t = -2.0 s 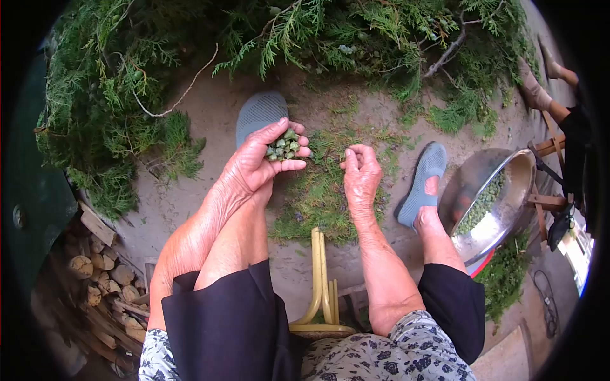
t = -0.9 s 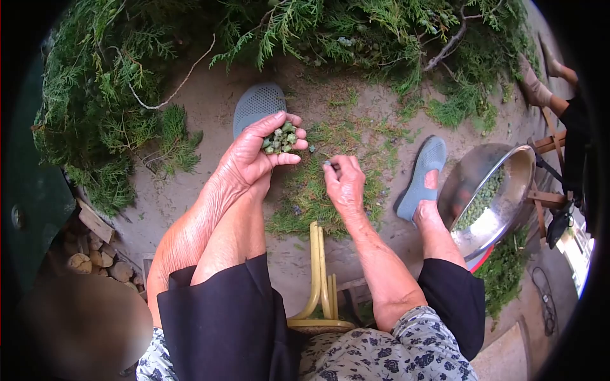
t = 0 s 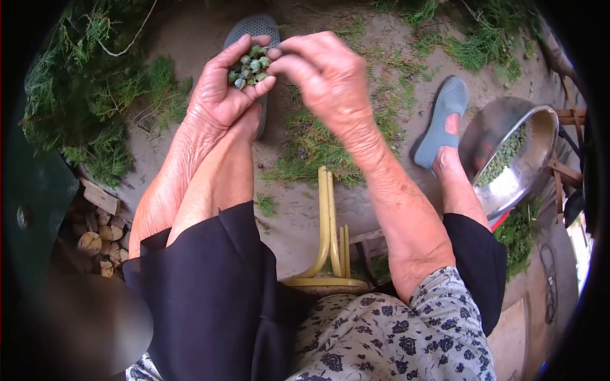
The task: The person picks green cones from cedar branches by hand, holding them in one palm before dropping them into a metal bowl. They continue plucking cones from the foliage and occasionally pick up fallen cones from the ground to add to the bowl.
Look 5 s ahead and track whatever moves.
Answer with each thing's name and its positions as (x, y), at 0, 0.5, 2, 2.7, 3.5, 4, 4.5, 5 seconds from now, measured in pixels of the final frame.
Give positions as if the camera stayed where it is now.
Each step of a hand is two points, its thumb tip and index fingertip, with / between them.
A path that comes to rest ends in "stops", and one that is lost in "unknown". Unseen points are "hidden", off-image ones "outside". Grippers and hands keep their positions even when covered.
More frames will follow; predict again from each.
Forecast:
handful of green cones: (250, 69) (247, 67) (259, 67) (265, 67) (269, 80) (271, 85) (267, 55) (410, 73)
left hand: (239, 37)/(261, 40) (239, 41)/(260, 43) (255, 39)/(277, 45) (260, 40)/(280, 43) (285, 58)/(288, 59) (287, 64)/(288, 64) (277, 35)/(277, 30) (342, 51)/(330, 30)
right hand: (289, 65)/(290, 49) (281, 181)/(278, 159) (322, 57)/(330, 45) (297, 80)/(302, 70) (304, 71)/(305, 64) (302, 74)/(299, 67) (335, 50)/(310, 50) (337, 9)/outside

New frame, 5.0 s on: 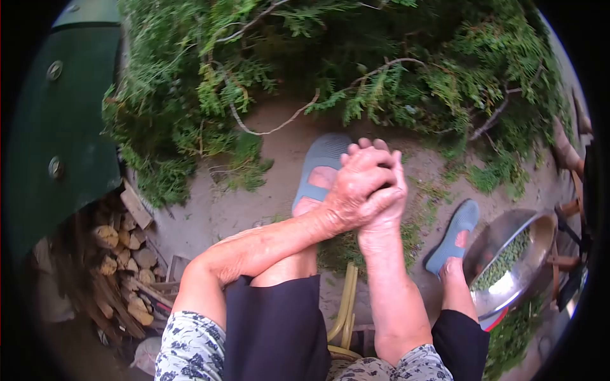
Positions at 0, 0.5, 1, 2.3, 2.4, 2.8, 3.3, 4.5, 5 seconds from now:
handful of green cones: (434, 207) (493, 230) (527, 245) hidden hidden hidden hidden hidden hidden
cedar branch with cones: (419, 103) (419, 103) (419, 103) (425, 81) (428, 91) (436, 85) (464, 80) (431, 108) (431, 108)
left hand: (398, 196)/(395, 180) (411, 234)/(429, 191) (385, 199)/(386, 184) (395, 98)/(390, 91) (400, 116)/(396, 109) (432, 116)/(423, 105) (464, 41)/(465, 43) (362, 164)/(365, 133) (362, 165)/(364, 135)
right hand: (400, 156)/(380, 142) (411, 160)/(395, 158) (542, 242)/(539, 235) (418, 109)/(419, 104) (426, 124)/(422, 122) (423, 133)/(420, 131) (446, 153)/(454, 136) (513, 176)/(502, 175) (523, 174)/(528, 166)

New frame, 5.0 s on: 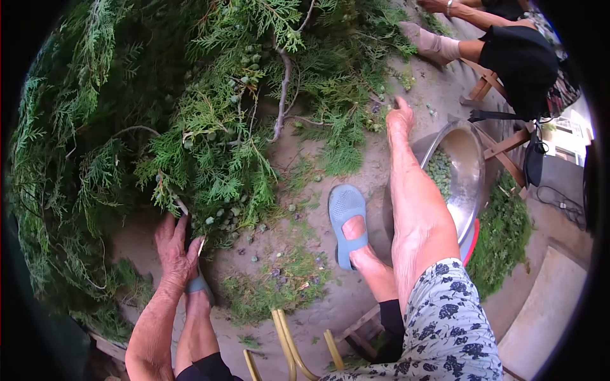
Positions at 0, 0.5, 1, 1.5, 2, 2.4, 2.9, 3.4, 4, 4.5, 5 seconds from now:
cedar branch with cones: (212, 148) (212, 148) (212, 148) (212, 148) (212, 148) (213, 147) (200, 80) (191, 137) (198, 142) stops
left hand: (200, 241)/(183, 215) (198, 239)/(183, 214) (196, 238)/(182, 214) (196, 239)/(185, 215) (196, 240)/(184, 217) (193, 212)/(189, 198) (194, 90)/(202, 82) (183, 193)/(181, 181) (229, 184)/(215, 162) (224, 259)/(219, 243) (206, 247)/(199, 229)
right hand: (393, 109)/(395, 96) (378, 124)/(379, 117) (372, 137)/(376, 131) (417, 158)/(416, 151) (328, 167)/(328, 157) (282, 160)/(283, 146) (212, 67)/(202, 44) (427, 158)/(430, 150) (242, 162)/(242, 141) (250, 249)/(236, 238) (222, 216)/(223, 207)

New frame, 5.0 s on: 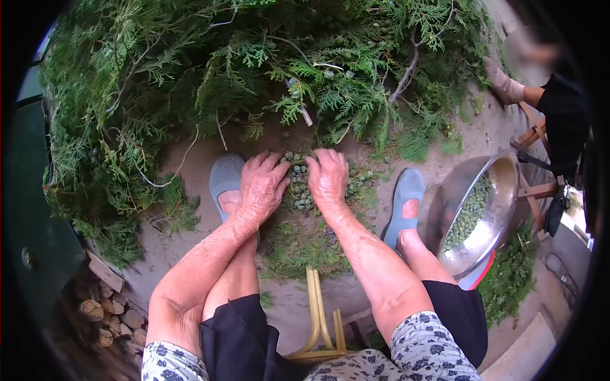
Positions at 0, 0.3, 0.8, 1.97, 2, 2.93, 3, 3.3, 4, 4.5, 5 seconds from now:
small cedar sprig: hidden (311, 170) (433, 293) outside outside outside outside outside outside outside outside
left hand: (286, 183)/(287, 163) (279, 189)/(280, 172) (182, 325)/(177, 269) outside outside outside outside outside outside outside outside
right hand: (314, 158)/(317, 150) (330, 189)/(335, 178) (516, 254)/(496, 251) outside outside outside outside outside outside outside outside

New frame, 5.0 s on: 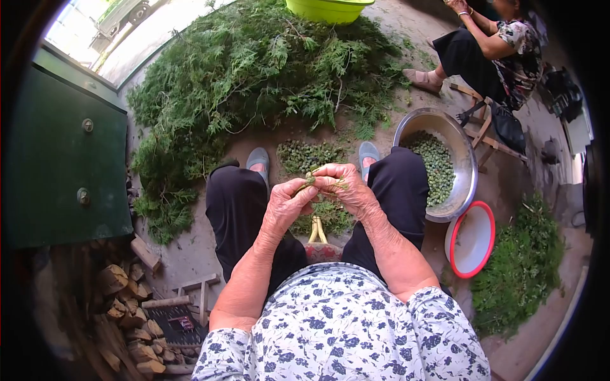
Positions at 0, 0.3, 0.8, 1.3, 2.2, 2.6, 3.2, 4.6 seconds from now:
small cedar sprig: (310, 179) (310, 178) (306, 176) (310, 176) (306, 183) (304, 188) (296, 149) hidden
left hand: (315, 187)/(316, 192) (316, 185)/(317, 187) (311, 185)/(309, 179) (315, 185)/(313, 181) (330, 181)/(329, 181) (370, 179)/(362, 180) (301, 164)/(301, 162) (246, 91)/(245, 90)
right hand: (316, 177)/(313, 177) (317, 176)/(313, 177) (335, 166)/(335, 161) (336, 161)/(334, 165) (331, 174)/(335, 168) (383, 159)/(383, 151) (479, 154)/(478, 147) (338, 200)/(342, 199)

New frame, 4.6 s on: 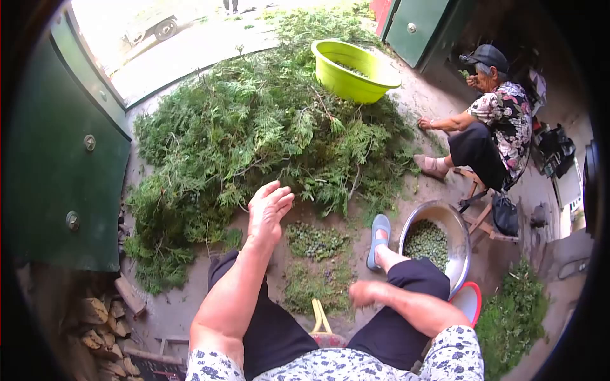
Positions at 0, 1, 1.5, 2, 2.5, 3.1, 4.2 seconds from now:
left hand: (281, 188)/(276, 182) (292, 188)/(296, 178) (301, 190)/(299, 181) (306, 194)/(302, 184) (302, 194)/(298, 185) (300, 194)/(298, 187) (265, 180)/(271, 174)
right hand: (350, 298)/(352, 295) (363, 289)/(363, 290) (361, 283)/(362, 283) (351, 281)/(352, 283) (355, 284)/(356, 284) (359, 277)/(361, 276) (332, 227)/(332, 219)

